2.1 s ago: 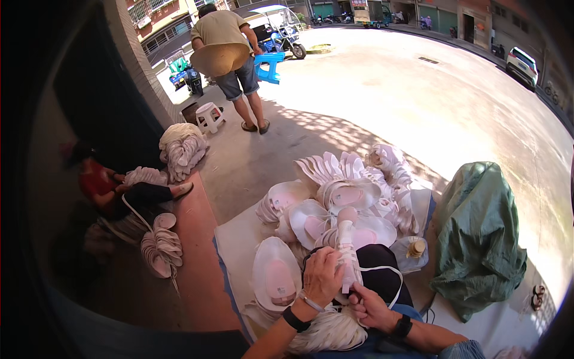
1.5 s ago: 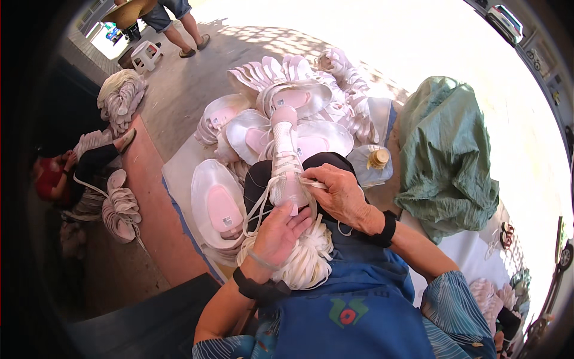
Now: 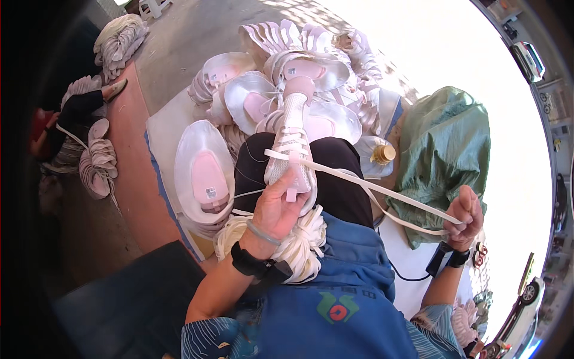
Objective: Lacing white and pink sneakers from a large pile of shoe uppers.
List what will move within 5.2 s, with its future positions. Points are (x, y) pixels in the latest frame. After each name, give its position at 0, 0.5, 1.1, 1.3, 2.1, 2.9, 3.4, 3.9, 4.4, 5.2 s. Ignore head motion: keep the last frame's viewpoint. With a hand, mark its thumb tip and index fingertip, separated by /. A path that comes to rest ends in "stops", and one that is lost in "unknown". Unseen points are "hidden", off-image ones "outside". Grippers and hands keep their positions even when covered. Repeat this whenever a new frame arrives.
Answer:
flat white shoelace: (359, 181) (325, 170) (315, 168) (316, 164) (320, 180) (310, 173) (307, 167) (310, 165) (306, 165) (304, 158)
left hand: (287, 170)/(293, 161) (283, 168)/(293, 160) (278, 155)/(287, 149) (277, 158)/(287, 152) (284, 155)/(293, 153) (275, 159)/(286, 156) (274, 162)/(286, 158) (276, 161)/(288, 156) (280, 163)/(291, 158) (277, 160)/(289, 152)
right hand: (470, 202)/(466, 208) (355, 175)/(349, 180) (329, 171)/(325, 162) (329, 170)/(328, 163) (323, 169)/(328, 166) (313, 178)/(319, 177) (311, 176)/(311, 168) (315, 164)/(314, 159) (312, 170)/(311, 162) (311, 160)/(311, 156)

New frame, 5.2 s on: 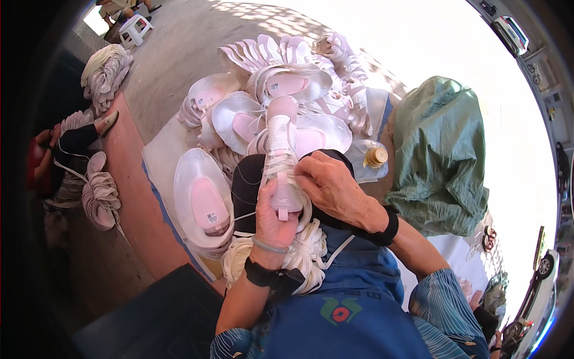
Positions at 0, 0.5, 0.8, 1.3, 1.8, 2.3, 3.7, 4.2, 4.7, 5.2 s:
flat white shoelace: (294, 178) (300, 185) (303, 188) (303, 187) (303, 188) (301, 189) (283, 170) (281, 167) (282, 176) (285, 169)
left hand: (269, 181)/(281, 170) (273, 180)/(281, 170) (271, 179)/(281, 168) (270, 178)/(280, 168) (269, 178)/(280, 168) (270, 180)/(280, 168) (271, 178)/(280, 169) (274, 180)/(284, 169) (297, 194)/(298, 180) (299, 189)/(296, 174)
right hand: (301, 179)/(300, 174) (300, 176)/(300, 174) (299, 176)/(302, 180) (299, 171)/(301, 173) (302, 173)/(305, 176) (297, 177)/(299, 187) (293, 177)/(296, 172) (295, 174)/(289, 165) (297, 192)/(288, 182) (299, 186)/(289, 175)

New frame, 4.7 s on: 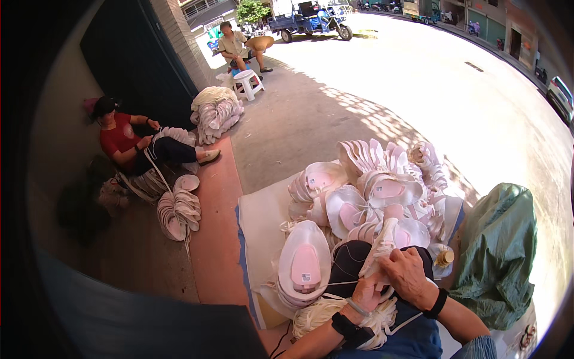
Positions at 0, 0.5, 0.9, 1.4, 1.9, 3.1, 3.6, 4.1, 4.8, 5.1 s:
flat white shoelace: (381, 258) (383, 253) (382, 258) (383, 253) (408, 265) (384, 258) (388, 259) (400, 262) (389, 260) (390, 257)
left hand: (384, 274)/(386, 264) (384, 272)/(384, 260) (383, 279)/(386, 267) (385, 276)/(387, 264) (368, 298)/(370, 288) (257, 224)/(270, 230) (194, 225)/(200, 212) (268, 238)/(277, 227) (365, 278)/(379, 246) (367, 272)/(378, 246)
right hand: (387, 271)/(384, 263) (389, 268)/(385, 258) (390, 273)/(384, 264) (388, 268)/(385, 259) (350, 281)/(356, 276) (408, 283)/(408, 279) (449, 256)/(438, 256) (448, 261)/(441, 262) (388, 286)/(395, 278) (392, 282)/(399, 276)

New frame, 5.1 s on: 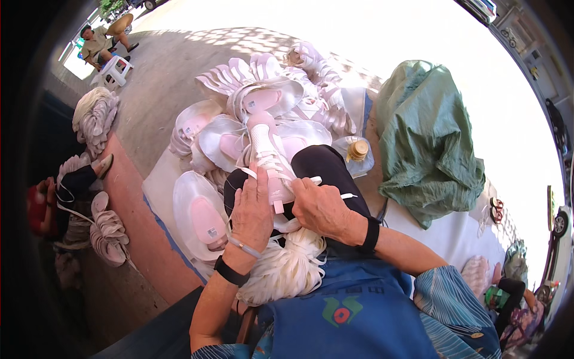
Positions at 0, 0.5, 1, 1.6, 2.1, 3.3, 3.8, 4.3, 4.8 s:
white and pink sneaker upper: (273, 171) (268, 176) (263, 159) (278, 179) (278, 179) (278, 179) (278, 179) (278, 179) (271, 177)
flat white shoelace: (282, 177) (280, 187) (338, 193) (289, 182) (254, 187) (285, 179) (283, 178) (278, 180) (260, 178)
left hand: (266, 204)/(260, 170) (267, 215)/(253, 180) (274, 206)/(261, 168) (262, 205)/(249, 177) (97, 249)/(93, 238) (247, 211)/(249, 202) (241, 196)/(242, 194) (246, 194)/(253, 192) (249, 188)/(251, 182)
right hand: (298, 204)/(302, 194) (295, 209)/(302, 195) (276, 208)/(289, 189) (320, 189)/(311, 182) (359, 157)/(351, 155) (348, 224)/(336, 218) (336, 209)/(333, 198) (323, 197)/(322, 193) (280, 185)/(276, 178)

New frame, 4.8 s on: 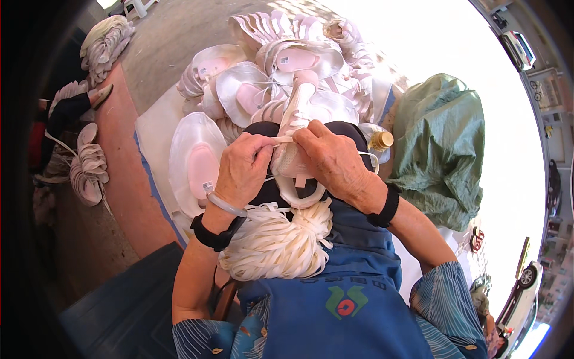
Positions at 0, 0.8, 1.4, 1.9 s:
flat white shoelace: (285, 139) (305, 146) (302, 145) (298, 147)
left hand: (269, 147)/(272, 141) (271, 142)/(269, 131) (274, 140)/(269, 130) (284, 163)/(274, 135)
right hand: (307, 153)/(306, 144) (330, 147)/(330, 149) (326, 149)/(326, 150) (324, 161)/(336, 153)

